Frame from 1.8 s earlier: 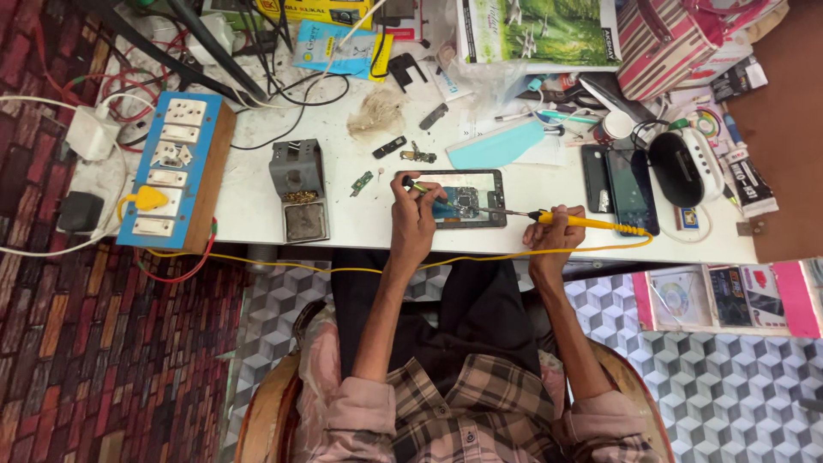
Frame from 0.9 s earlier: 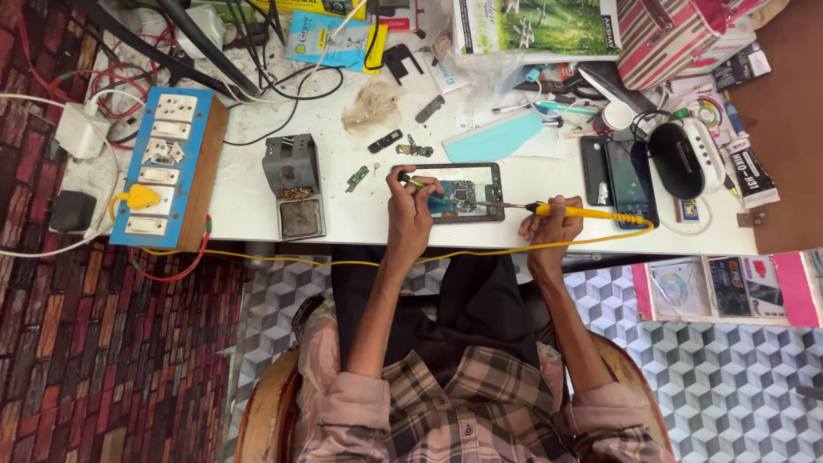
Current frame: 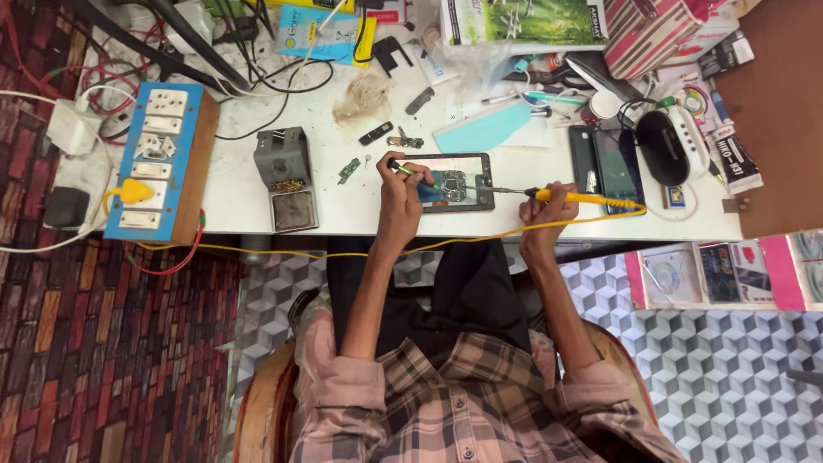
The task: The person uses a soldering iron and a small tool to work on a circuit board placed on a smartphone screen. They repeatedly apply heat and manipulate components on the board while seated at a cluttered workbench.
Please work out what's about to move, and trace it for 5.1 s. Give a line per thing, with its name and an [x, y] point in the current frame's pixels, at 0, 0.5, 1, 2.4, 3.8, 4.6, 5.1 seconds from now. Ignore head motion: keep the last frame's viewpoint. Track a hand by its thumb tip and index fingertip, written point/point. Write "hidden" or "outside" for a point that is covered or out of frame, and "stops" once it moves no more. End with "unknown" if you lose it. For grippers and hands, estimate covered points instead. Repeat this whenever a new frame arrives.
yellow soldering iron: [556, 195] [550, 200] [545, 197] [543, 198] [542, 200] [532, 192] [536, 176]
small green and black screwdriver: [410, 174] [406, 171] [406, 171] [407, 173] [406, 174] [402, 171] [604, 425]
left hand: [410, 174]/[405, 157] [411, 167]/[404, 156] [411, 169]/[403, 156] [408, 175]/[401, 156] [407, 174]/[398, 157] [406, 168]/[398, 157] [347, 304]/[361, 291]
right hand: [558, 182]/[553, 194] [554, 185]/[546, 196] [550, 182]/[543, 194] [541, 183]/[537, 199] [542, 185]/[535, 199] [507, 175]/[516, 192] [513, 166]/[521, 179]

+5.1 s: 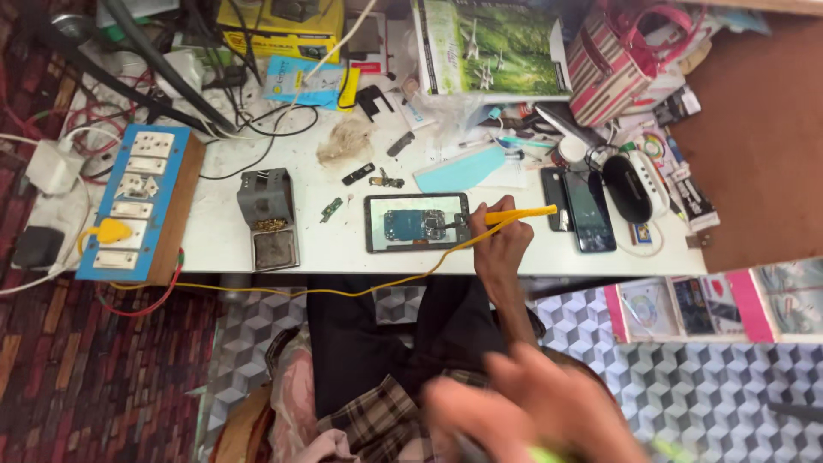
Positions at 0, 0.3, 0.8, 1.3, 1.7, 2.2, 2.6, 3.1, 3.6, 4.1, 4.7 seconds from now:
yellow soldering iron: [502, 216] [499, 215] [497, 218] [502, 217] [513, 221] [515, 219] [525, 226] [525, 231] [523, 234] stops
small green and black screwdriver: [553, 457] outside [533, 324] [396, 246] [392, 204] stops
left hand: [312, 336]/[327, 323] [297, 347]/[315, 338] [350, 357]/[371, 356] [377, 235]/[393, 246] [383, 192]/[394, 197] [395, 200]/[396, 201] stops
right hand: [480, 206]/[488, 219] [481, 207]/[489, 221] [475, 208]/[485, 223] [481, 207]/[489, 220] [496, 206]/[501, 221] [497, 205]/[501, 218] [528, 213]/[522, 222] [528, 219]/[523, 226] [529, 221]/[521, 232] [526, 220]/[519, 230] [520, 219]/[512, 228]

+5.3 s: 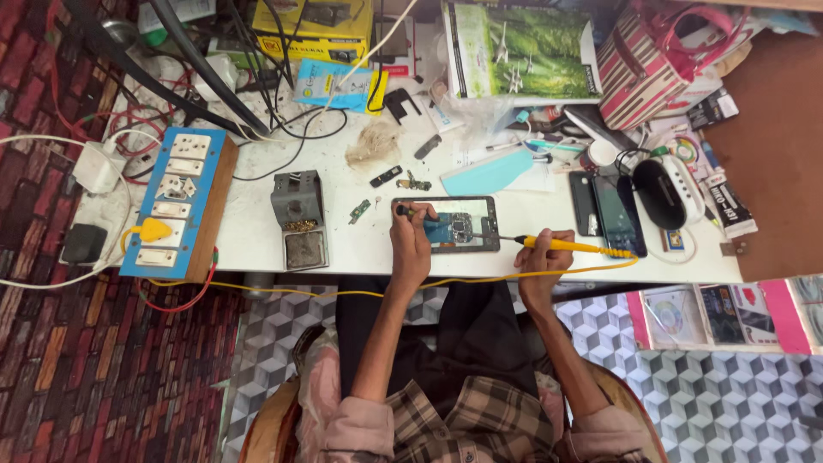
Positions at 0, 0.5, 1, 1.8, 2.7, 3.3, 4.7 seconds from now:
yellow soldering iron: [548, 243] [522, 219] [533, 224] [555, 233] [545, 239] [542, 242] [510, 211]
right hand: [547, 228]/[544, 238] [499, 205]/[513, 222] [507, 212]/[518, 218] [563, 224]/[551, 230] [546, 230]/[545, 238] [544, 229]/[544, 241] [490, 200]/[502, 214]

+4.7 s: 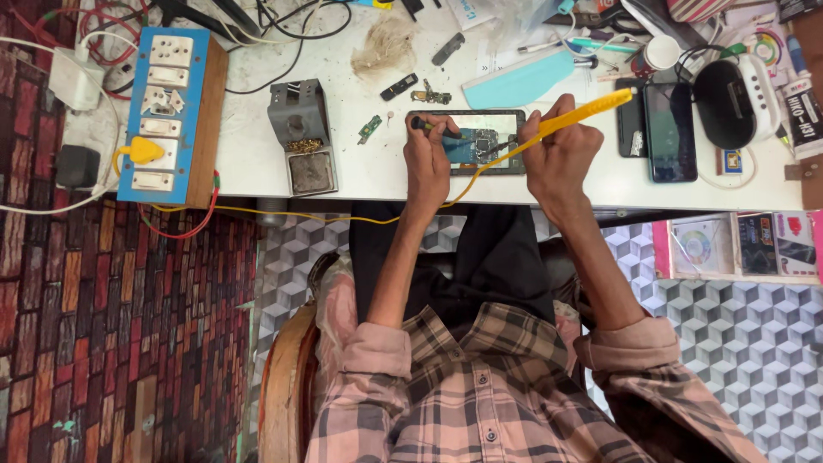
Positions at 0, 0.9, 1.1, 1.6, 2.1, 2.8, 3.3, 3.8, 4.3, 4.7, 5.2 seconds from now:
yellow soldering iron: [553, 125] [535, 120] [541, 118] [519, 95] [567, 123] [589, 153] [590, 160] stops
right hand: [530, 110]/[543, 129] [510, 110]/[526, 117] [513, 115]/[523, 118] [494, 115]/[515, 97] [537, 116]/[561, 114] [595, 141]/[594, 145] [592, 147]/[593, 152] stops

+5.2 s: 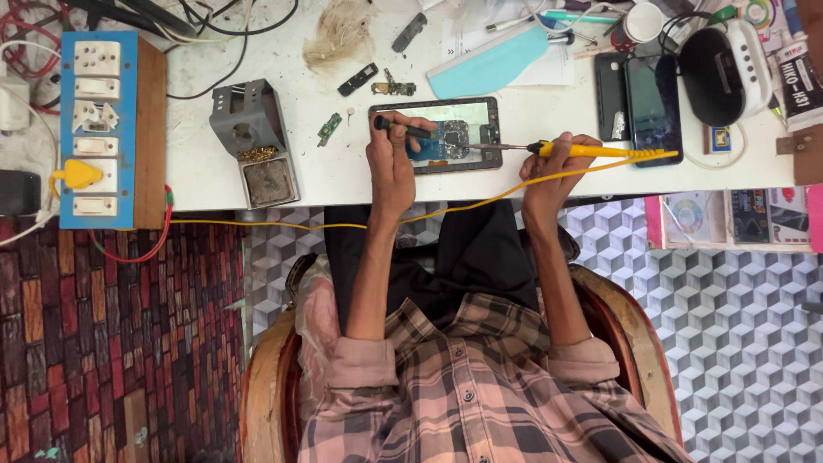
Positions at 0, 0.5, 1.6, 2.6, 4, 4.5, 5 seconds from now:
yellow soldering iron: [566, 150] [567, 153] [573, 146] [567, 147] [564, 151] [562, 154] [583, 171]
left hand: [400, 118]/[410, 123] [405, 126]/[419, 122] [399, 117]/[404, 118] [403, 116]/[405, 116] [405, 114]/[408, 115] [406, 118]/[408, 118] [394, 115]/[401, 109]
right hand: [569, 135]/[567, 141] [570, 138]/[570, 143] [583, 133]/[577, 140] [572, 131]/[566, 142] [563, 137]/[557, 142] [554, 145]/[549, 144] [584, 163]/[579, 162]

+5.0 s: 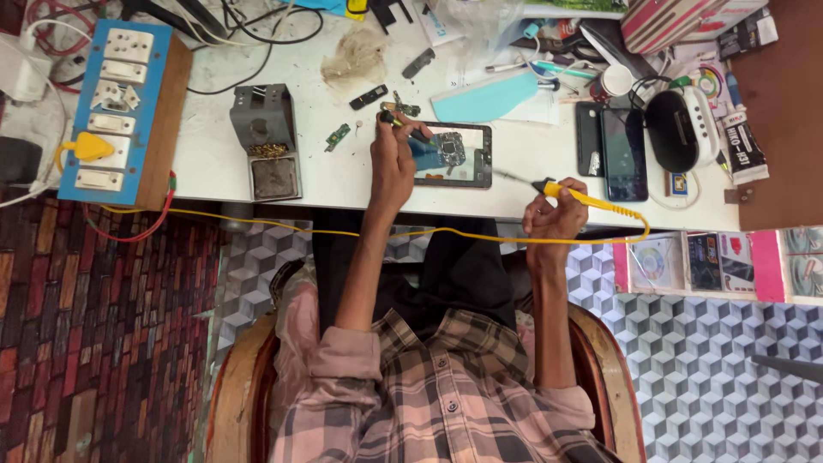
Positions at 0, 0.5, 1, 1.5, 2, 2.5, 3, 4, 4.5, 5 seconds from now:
yellow soldering iron: [566, 194] [561, 175] [557, 169] [554, 168] [551, 173] [554, 175] [549, 177] [535, 131] [568, 170] [558, 168]
right hand: [568, 187]/[563, 186] [575, 165]/[558, 167] [571, 161]/[561, 163] [569, 158]/[564, 165] [562, 160]/[561, 170] [566, 164]/[562, 172] [560, 165]/[561, 174] [518, 115]/[530, 136] [582, 155]/[573, 163] [575, 153]/[561, 163]

